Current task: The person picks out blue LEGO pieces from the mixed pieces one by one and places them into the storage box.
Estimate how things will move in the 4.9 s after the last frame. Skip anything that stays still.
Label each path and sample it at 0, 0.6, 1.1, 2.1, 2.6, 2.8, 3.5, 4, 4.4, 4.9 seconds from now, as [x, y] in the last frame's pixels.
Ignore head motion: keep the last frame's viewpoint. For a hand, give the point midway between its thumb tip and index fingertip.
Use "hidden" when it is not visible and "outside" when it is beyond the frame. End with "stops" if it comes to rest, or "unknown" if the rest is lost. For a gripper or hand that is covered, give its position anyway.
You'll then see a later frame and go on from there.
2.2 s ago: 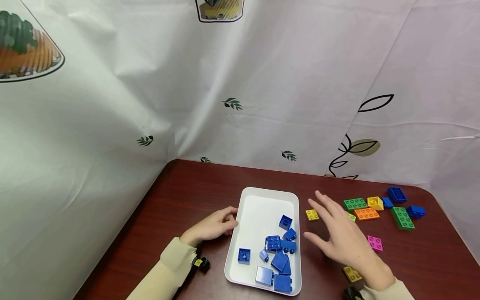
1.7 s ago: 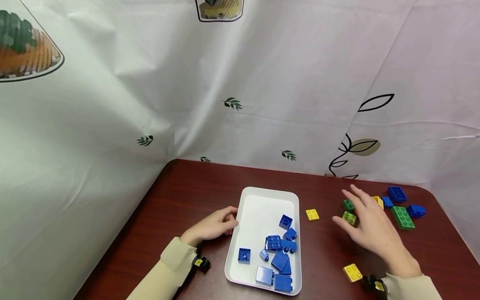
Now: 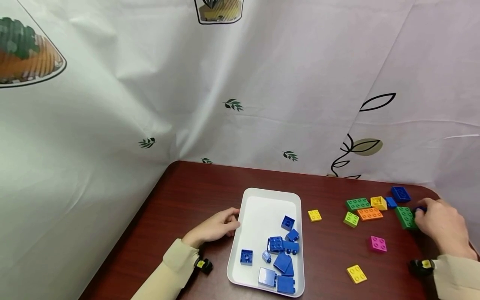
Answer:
small dark blue LEGO brick: [420, 210] [386, 198] [325, 199] [286, 223] [279, 229] stops
right hand: [428, 211] [385, 195] [322, 201] [283, 225] [275, 231] [274, 228] [277, 225] [299, 208] [336, 192] [372, 183]

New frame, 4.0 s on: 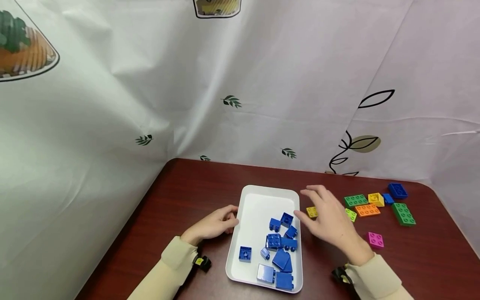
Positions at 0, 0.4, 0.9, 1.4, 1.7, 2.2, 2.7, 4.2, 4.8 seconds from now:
large dark blue rectangular LEGO brick: [397, 191] [397, 191] [397, 191] [397, 191] [396, 188] [398, 190] [396, 193] [304, 203] [291, 211]
right hand: [298, 204] [334, 188] [370, 180] [388, 181] [397, 186] [405, 193] [401, 195] [301, 203] [286, 213]

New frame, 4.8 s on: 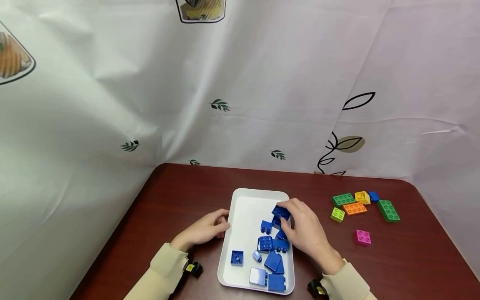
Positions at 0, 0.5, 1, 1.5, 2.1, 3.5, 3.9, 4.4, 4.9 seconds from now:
small blue square LEGO piece: [373, 197] [373, 197] [373, 197] [373, 197] [373, 197] hidden [377, 207] [377, 208] [377, 203]
right hand: [277, 215] [269, 215] [269, 214] [289, 203] [332, 190] [371, 206] [379, 208] [378, 210] [377, 203]

